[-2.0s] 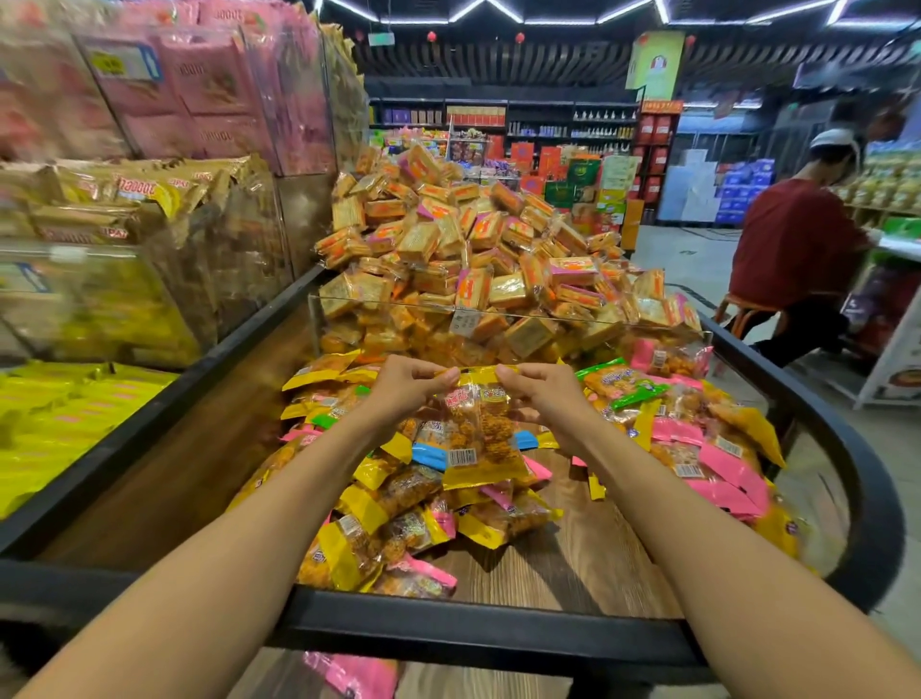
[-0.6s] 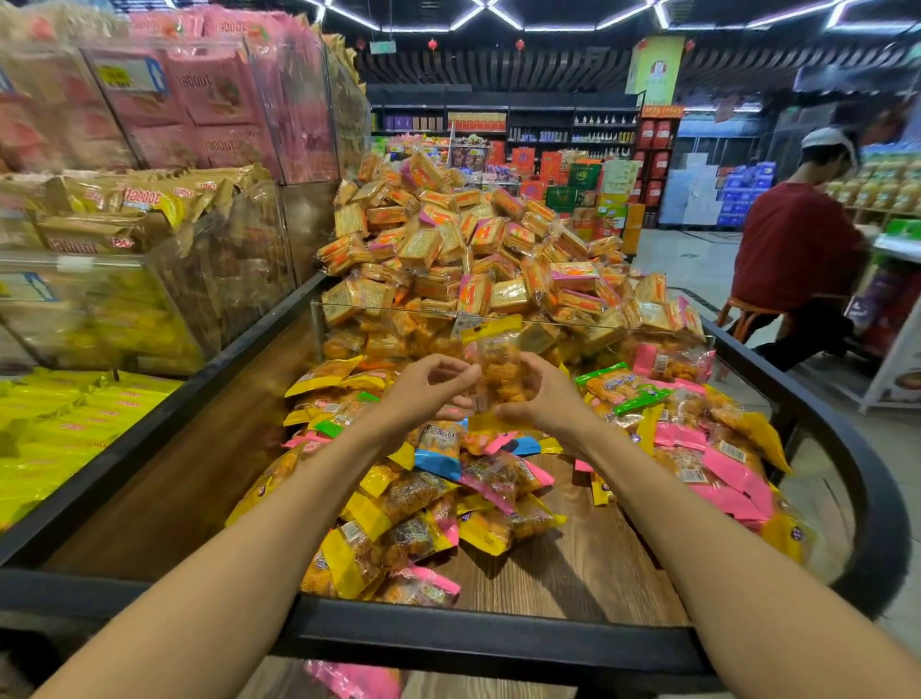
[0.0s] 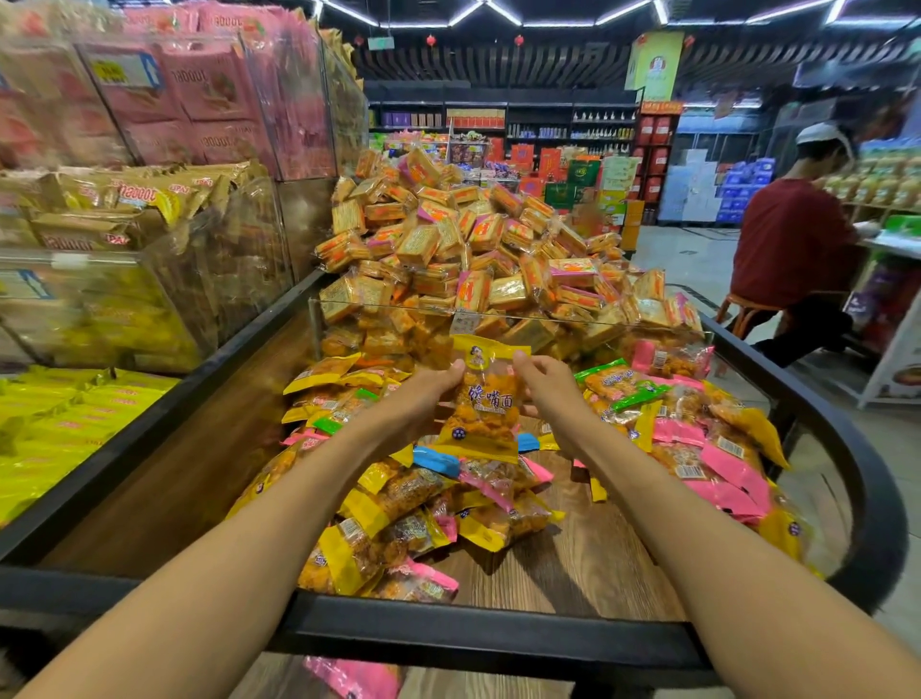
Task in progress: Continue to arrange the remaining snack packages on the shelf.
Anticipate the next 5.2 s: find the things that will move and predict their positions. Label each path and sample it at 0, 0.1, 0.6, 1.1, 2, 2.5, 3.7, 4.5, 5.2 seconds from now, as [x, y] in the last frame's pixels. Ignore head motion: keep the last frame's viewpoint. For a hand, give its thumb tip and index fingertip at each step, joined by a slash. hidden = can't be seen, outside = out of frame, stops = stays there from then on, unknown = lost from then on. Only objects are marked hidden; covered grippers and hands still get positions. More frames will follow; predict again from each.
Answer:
yellow-edged snack packet: [484, 399] [486, 400] [476, 405] [464, 381] [464, 432] [459, 468] [450, 457] stops
pink-edged snack packet: hidden hidden hidden hidden [616, 456] [616, 456] [584, 461] [500, 408] [494, 419]
left hand: [465, 360]/[485, 389] [470, 358]/[489, 389] [455, 352]/[460, 380] [475, 383]/[458, 373] [450, 423]/[449, 396] [518, 409]/[500, 404] [594, 471]/[586, 468] [482, 356]/[490, 376] [466, 361]/[472, 375]
right hand: [511, 349]/[505, 372] [513, 351]/[508, 379] [498, 356]/[493, 379] [497, 437]/[489, 401] [613, 425]/[610, 408] [749, 415]/[739, 407] [668, 421]/[668, 425] [508, 375]/[516, 369] [515, 361]/[502, 379]

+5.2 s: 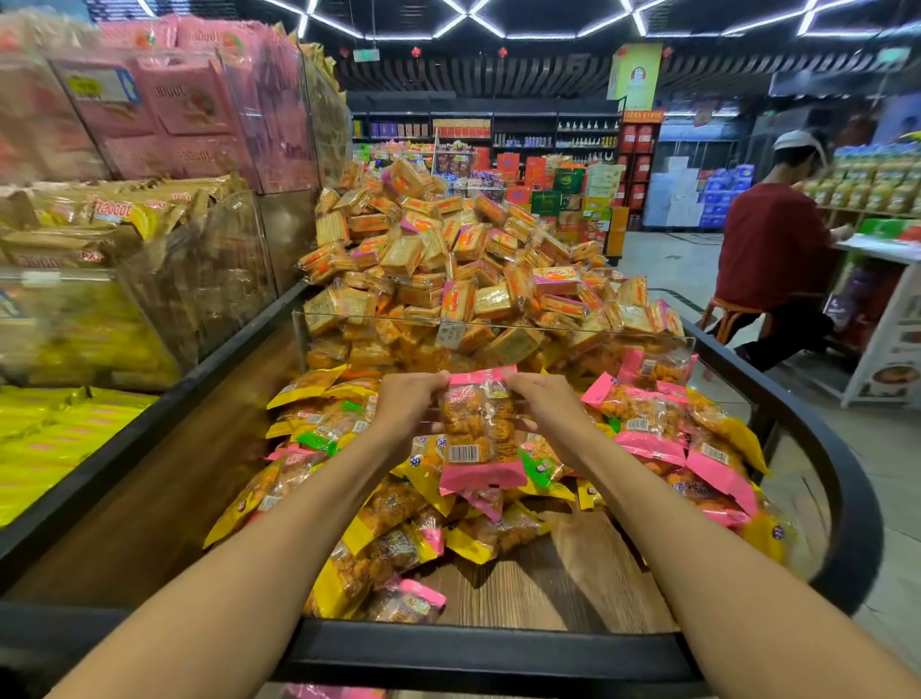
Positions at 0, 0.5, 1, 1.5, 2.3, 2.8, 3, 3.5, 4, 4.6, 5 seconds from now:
pink-edged snack packet: [479, 429] [467, 406] [485, 383] [461, 403] [478, 436] [463, 407] [476, 392] [453, 388] [391, 422] [402, 456] [387, 472]
green-edged snack packet: [540, 466] [540, 466] [540, 466] [540, 466] [540, 466] [540, 466] [540, 466] [540, 466] [540, 466] [540, 466] [620, 433]
left hand: [449, 373]/[455, 387] [465, 368]/[451, 382] [465, 415]/[444, 373] [443, 367]/[460, 390] [457, 373]/[466, 399] [462, 368]/[463, 382] [461, 450]/[455, 395] [447, 392]/[425, 368] [385, 413]/[361, 389] [411, 417]/[394, 397] [560, 447]/[544, 442]
right hand: [498, 372]/[485, 389] [493, 461]/[489, 403] [492, 428]/[503, 380] [466, 394]/[472, 376] [498, 373]/[488, 396] [474, 458]/[475, 417] [488, 447]/[484, 416] [477, 433]/[483, 397] [571, 399]/[562, 391] [643, 430]/[634, 424] [621, 431]/[615, 419]

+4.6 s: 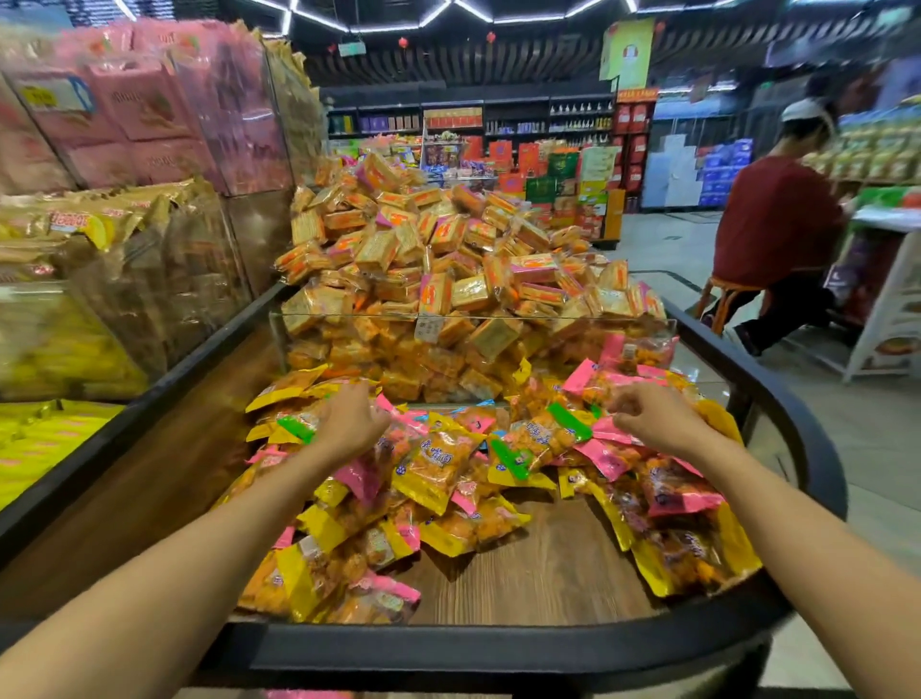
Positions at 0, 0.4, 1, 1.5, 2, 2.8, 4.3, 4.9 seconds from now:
green-edged snack packet: [540, 440] [541, 439] [505, 380] [393, 423] [418, 455] [407, 439] [418, 421] [411, 427]
left hand: [384, 414]/[368, 394] [539, 437]/[524, 432] [520, 383]/[510, 379] [417, 420]/[401, 426] [414, 393]/[405, 422] [384, 372]/[376, 405] [405, 387]/[418, 393] [387, 373]/[399, 395]
right hand: [616, 415]/[608, 410] [594, 418]/[589, 405] [606, 415]/[603, 416] [457, 367]/[462, 366] [436, 401]/[438, 415] [422, 399]/[429, 396] [444, 362]/[458, 363] [430, 366]/[429, 379]

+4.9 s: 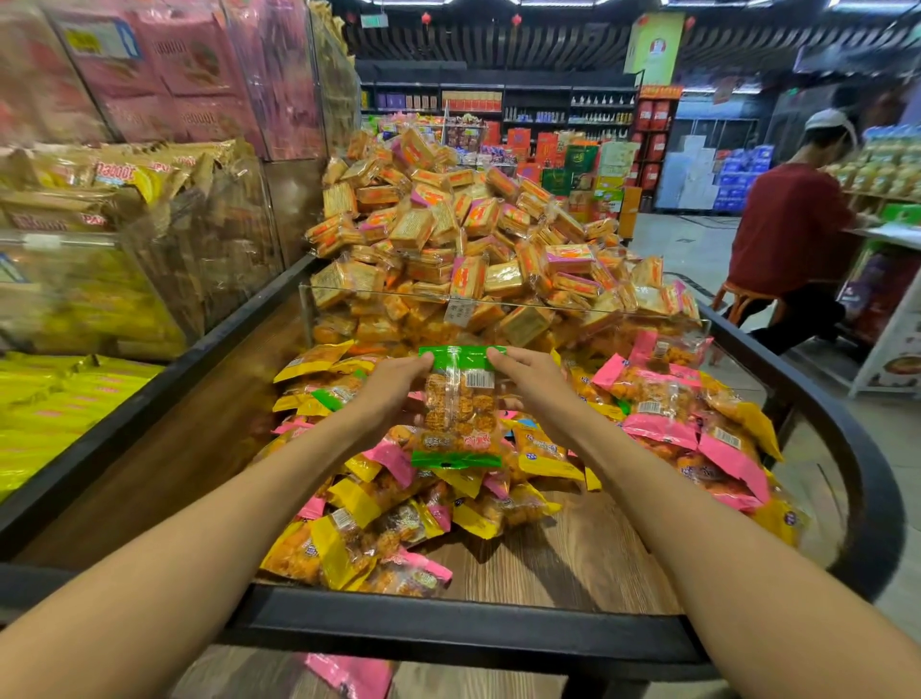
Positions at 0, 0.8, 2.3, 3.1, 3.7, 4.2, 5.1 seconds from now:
green-edged snack packet: [459, 408] [454, 374] [487, 582] stops
yellow-edged snack packet: [544, 451] [544, 451] [554, 461] [544, 440] [446, 413] [464, 451] [464, 437]
left hand: [433, 353]/[442, 376] [452, 373]/[444, 352] [552, 438]/[538, 431] [551, 435]/[533, 421] [459, 411]/[432, 384] [457, 374]/[462, 402] [446, 372]/[452, 384]
right hand: [479, 349]/[474, 361] [457, 388]/[462, 383] [624, 418]/[619, 402] [631, 416]/[625, 401] [485, 375]/[491, 390] [472, 393]/[477, 407] [482, 374]/[475, 389]

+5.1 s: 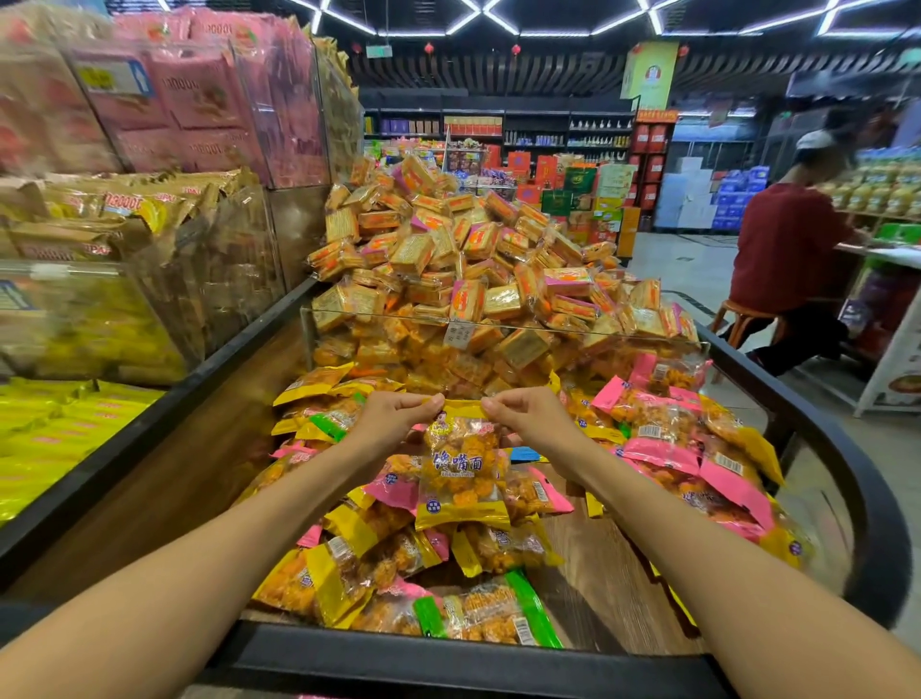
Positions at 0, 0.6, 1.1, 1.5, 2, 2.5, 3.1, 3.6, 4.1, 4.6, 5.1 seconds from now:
yellow-edged snack packet: [462, 464] [458, 404] [469, 390] [443, 413] [473, 437] [462, 436] [451, 398] [457, 417] [454, 558] [449, 569] [449, 569]
left hand: [444, 397]/[450, 409] [439, 367]/[443, 383] [453, 450]/[439, 399] [440, 358]/[467, 385] [463, 385]/[474, 410] [447, 374]/[455, 401] [458, 380]/[457, 395] [462, 414]/[440, 384] [448, 548]/[478, 495] [568, 417]/[547, 424] [565, 395]/[541, 391]
right hand: [480, 400]/[473, 415] [470, 467]/[470, 419] [481, 440]/[476, 394] [430, 470]/[441, 377] [483, 368]/[487, 398] [483, 372]/[473, 385] [470, 455]/[459, 417] [474, 466]/[467, 431] [665, 406]/[657, 393] [687, 429]/[688, 435] [685, 428]/[687, 436]

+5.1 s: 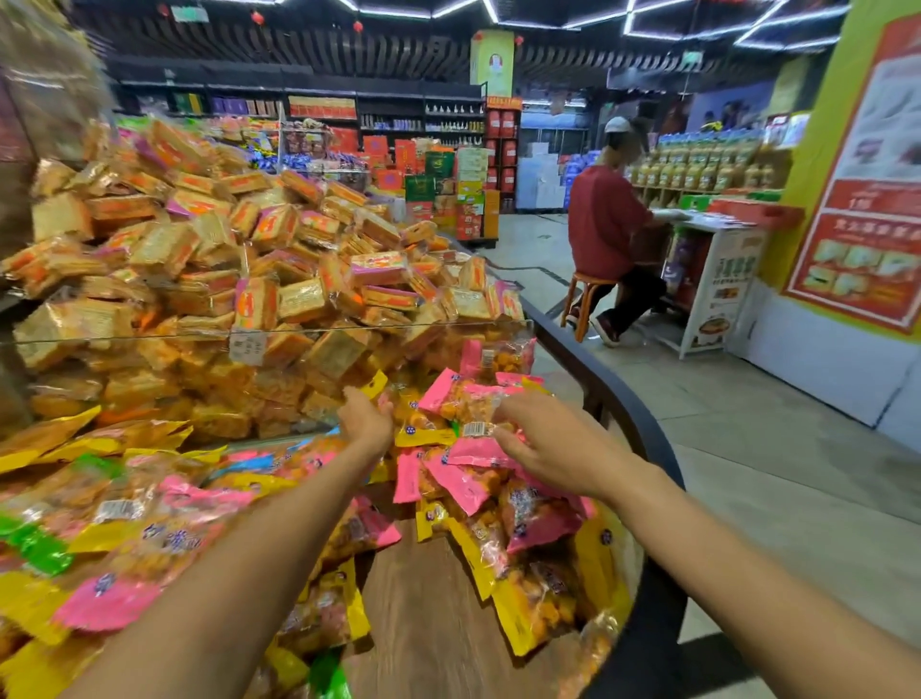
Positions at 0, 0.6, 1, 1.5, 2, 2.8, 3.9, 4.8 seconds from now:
yellow-edged snack packet: [377, 406] [248, 460] [228, 515] [227, 509] [231, 503] [226, 448] [176, 454] [174, 474]
left hand: [385, 402]/[359, 402] [224, 441]/[203, 431] [202, 499]/[202, 476] [177, 429]/[190, 457] [168, 421]/[187, 443] [187, 520]/[111, 502] [155, 400]/[189, 421] [106, 383]/[138, 429]
right hand: [492, 427]/[500, 433] [434, 406]/[435, 424] [217, 433]/[270, 464] [229, 413]/[261, 451] [229, 401]/[259, 459] [184, 425]/[237, 416] [184, 431]/[203, 426] [138, 549]/[183, 472]

